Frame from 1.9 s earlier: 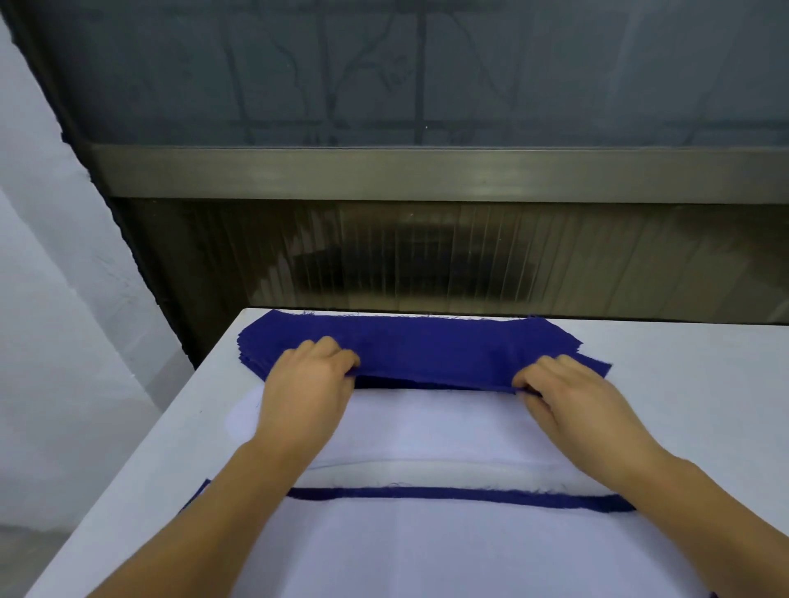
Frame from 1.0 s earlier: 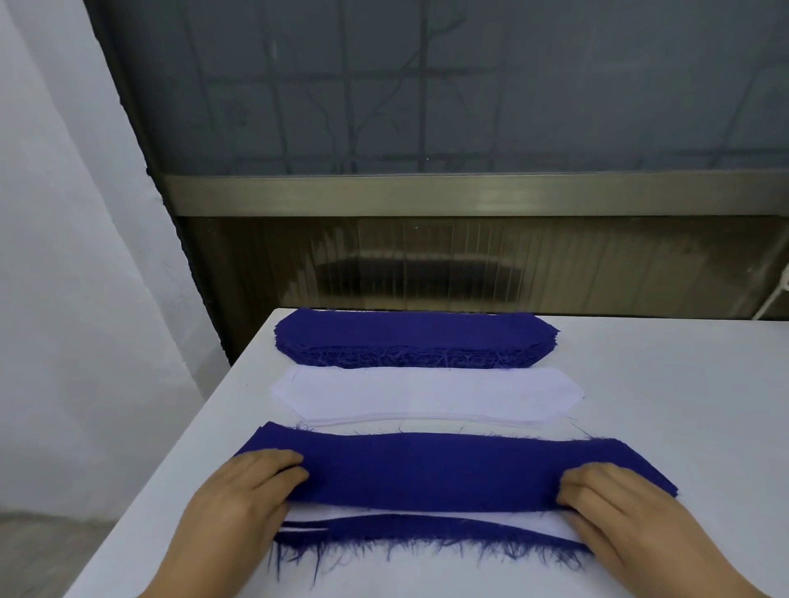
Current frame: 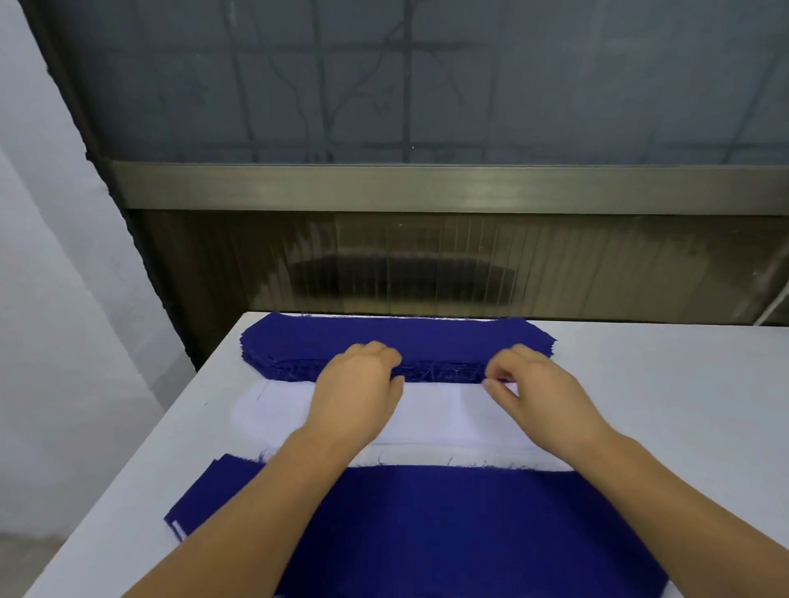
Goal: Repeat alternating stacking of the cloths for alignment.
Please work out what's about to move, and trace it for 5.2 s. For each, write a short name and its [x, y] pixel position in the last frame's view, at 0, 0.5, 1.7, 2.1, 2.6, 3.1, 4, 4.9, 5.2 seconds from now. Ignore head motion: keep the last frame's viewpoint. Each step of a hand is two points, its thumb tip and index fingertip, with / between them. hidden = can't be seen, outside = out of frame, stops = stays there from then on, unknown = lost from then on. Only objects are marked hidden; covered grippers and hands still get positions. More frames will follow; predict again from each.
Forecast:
blue cloth piece: [401, 337] [406, 336] [412, 336] [426, 380] [429, 433] [429, 503] [427, 518] [432, 538] [432, 538]
left hand: [399, 369]/[399, 350] [406, 356]/[401, 337] [408, 353]/[406, 347] [352, 383]/[362, 383] [279, 461]/[297, 439] [279, 553]/[294, 554] [341, 472]/[320, 480] [419, 398]/[413, 387] [436, 427]/[424, 402]
right hand: [485, 378]/[487, 379] [467, 344]/[466, 347] [456, 357]/[450, 354] [482, 400]/[477, 392] [565, 461]/[558, 457] outside/[592, 567] [504, 526]/[541, 522] [468, 398]/[477, 398] [472, 403]/[480, 409]

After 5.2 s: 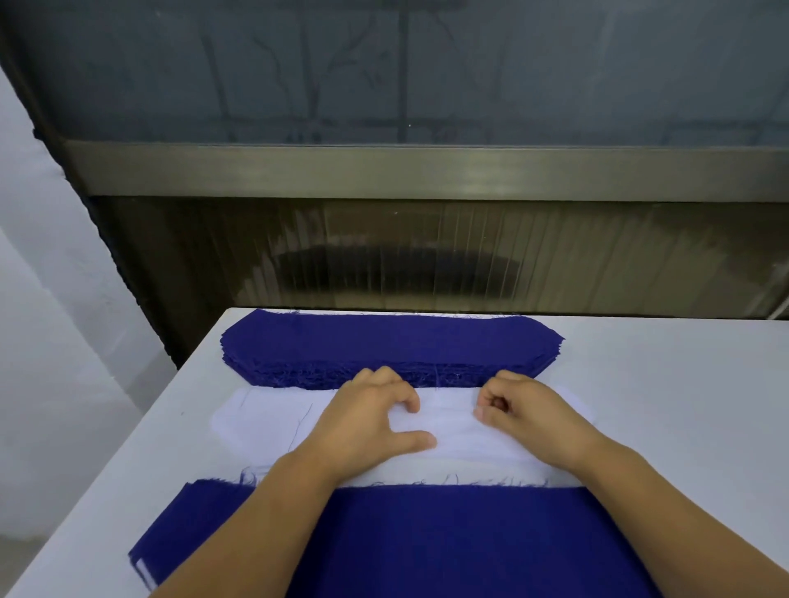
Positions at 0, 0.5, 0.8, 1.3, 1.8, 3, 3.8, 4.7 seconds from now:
white cloth piece: [432, 422] [432, 422] [430, 421] [418, 416] [429, 538] [427, 545] [427, 541] [417, 540]
left hand: [436, 440]/[422, 411] [416, 397]/[420, 389] [411, 385]/[411, 387] [293, 410]/[302, 412] [210, 540]/[238, 512] outside/[267, 572] outside [260, 411]/[254, 399]
right hand: [474, 410]/[483, 418] [479, 383]/[496, 410] [460, 419]/[474, 400] [539, 419]/[537, 422] [637, 574]/[593, 553] [649, 596]/[600, 579] [620, 596]/[589, 564] [494, 427]/[495, 426]

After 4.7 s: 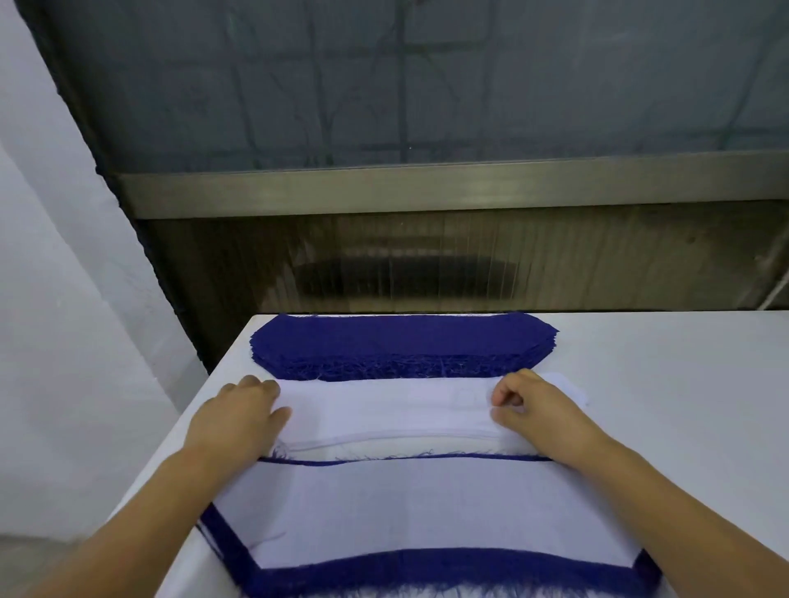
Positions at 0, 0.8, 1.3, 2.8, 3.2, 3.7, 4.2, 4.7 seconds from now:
white cloth piece: [407, 407] [424, 401] [415, 400] [443, 502] stops
blue cloth piece: [404, 335] [404, 335] [404, 335] [404, 335] [404, 335] [422, 334] stops
left hand: [287, 399]/[281, 390] [375, 383]/[381, 383] [310, 395]/[318, 386] [248, 475]/[210, 515] [399, 342]/[397, 318] [431, 343]/[416, 331] [407, 326]/[410, 326] [406, 322]/[410, 329]
right hand: [494, 409]/[494, 407] [477, 387]/[500, 407] [512, 395]/[510, 405] [637, 501]/[637, 494] [478, 334]/[474, 331] [471, 330]/[473, 340] [453, 327]/[470, 339] [458, 338]/[453, 336]

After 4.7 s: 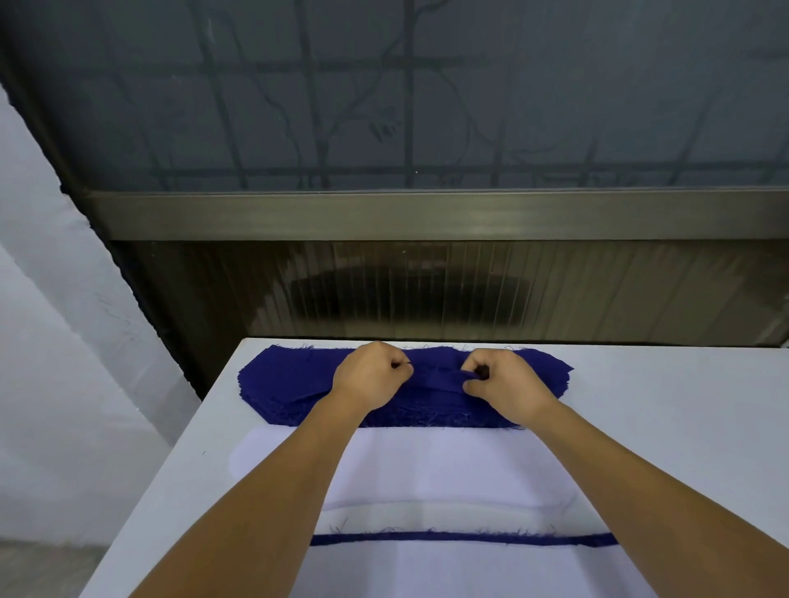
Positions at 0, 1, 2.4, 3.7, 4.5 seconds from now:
blue cloth piece: [428, 371] [420, 440] outside stops
blue cloth piece: hidden [408, 379] [408, 379] [426, 370] [431, 505]
left hand: [407, 362]/[411, 367] [249, 467]/[259, 440] [394, 416]/[399, 390] [380, 369]/[390, 363] [269, 487]/[283, 478]
right hand: [462, 381]/[458, 380] [596, 463]/[583, 453] [497, 400]/[487, 391] [492, 377]/[487, 377] [593, 506]/[580, 517]

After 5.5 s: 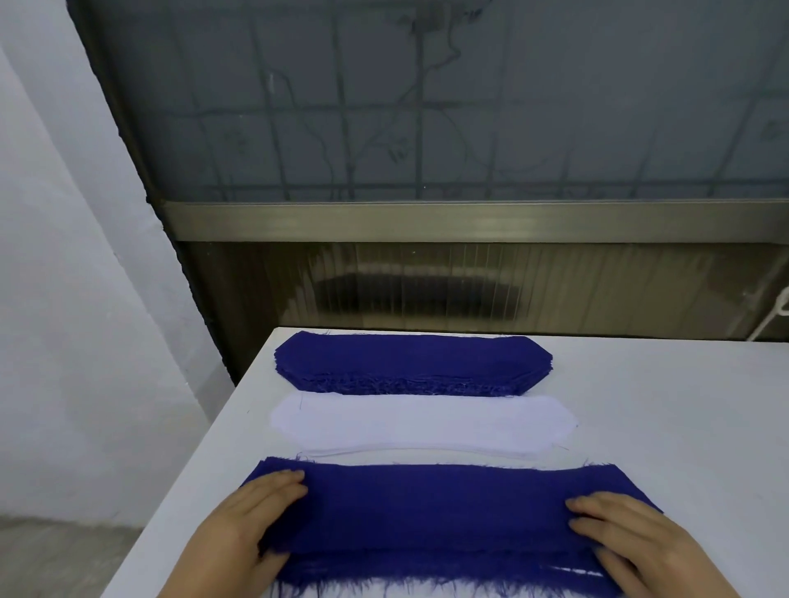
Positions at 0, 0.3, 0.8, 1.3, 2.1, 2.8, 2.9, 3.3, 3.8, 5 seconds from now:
white cloth piece: [423, 422] [423, 422] [423, 422] [423, 422] [423, 422] [423, 422] [423, 422] [423, 422] [438, 422] [437, 415]
left hand: [277, 556]/[301, 502] [227, 511]/[270, 463] [221, 462]/[237, 440] [276, 489]/[295, 470] [274, 476]/[272, 455] [280, 488]/[296, 481] [266, 483]/[281, 484] [351, 436]/[360, 433] [440, 430]/[434, 415] [419, 408]/[419, 419]
right hand: [590, 523]/[566, 526] [589, 523]/[567, 528] [581, 526]/[569, 521] [574, 516]/[561, 513] [569, 514]/[570, 507] [570, 511]/[571, 508] [572, 523]/[574, 507] [526, 461]/[524, 462] [493, 418]/[498, 430] [458, 427]/[467, 410]

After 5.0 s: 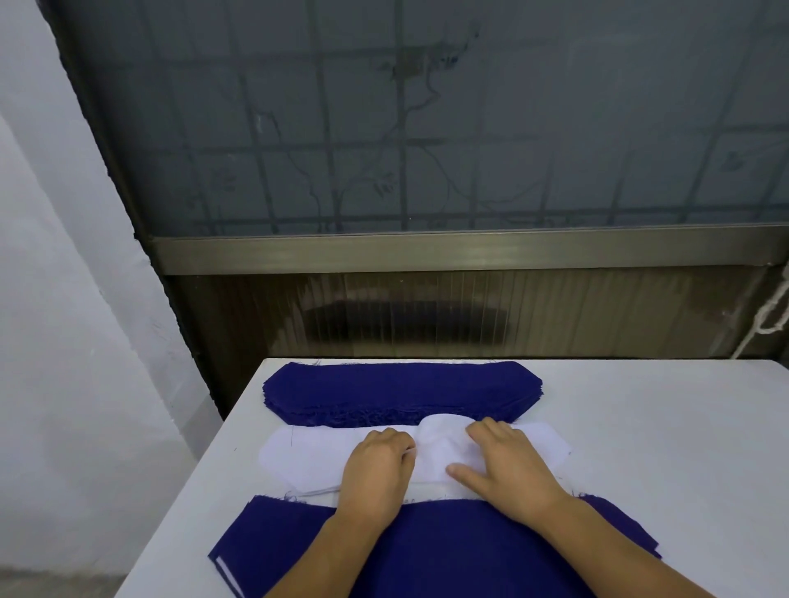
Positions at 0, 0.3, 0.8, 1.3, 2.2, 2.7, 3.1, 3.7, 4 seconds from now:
white cloth piece: [429, 446] [425, 455] [420, 481] [425, 552] stops
left hand: [410, 441]/[411, 452] [385, 449]/[402, 445] [279, 496]/[300, 470] [266, 572]/[292, 560] [241, 548]/[271, 530] [225, 487]/[250, 475] [416, 454]/[420, 443] [421, 455]/[413, 435] [403, 441]/[406, 442]
right hand: [450, 459]/[458, 440] [495, 438]/[486, 441] [548, 483]/[539, 482] [568, 568]/[551, 571] [565, 593]/[551, 593] [566, 508]/[568, 522] [492, 453]/[493, 460] [493, 434]/[498, 449] [476, 447]/[492, 455]

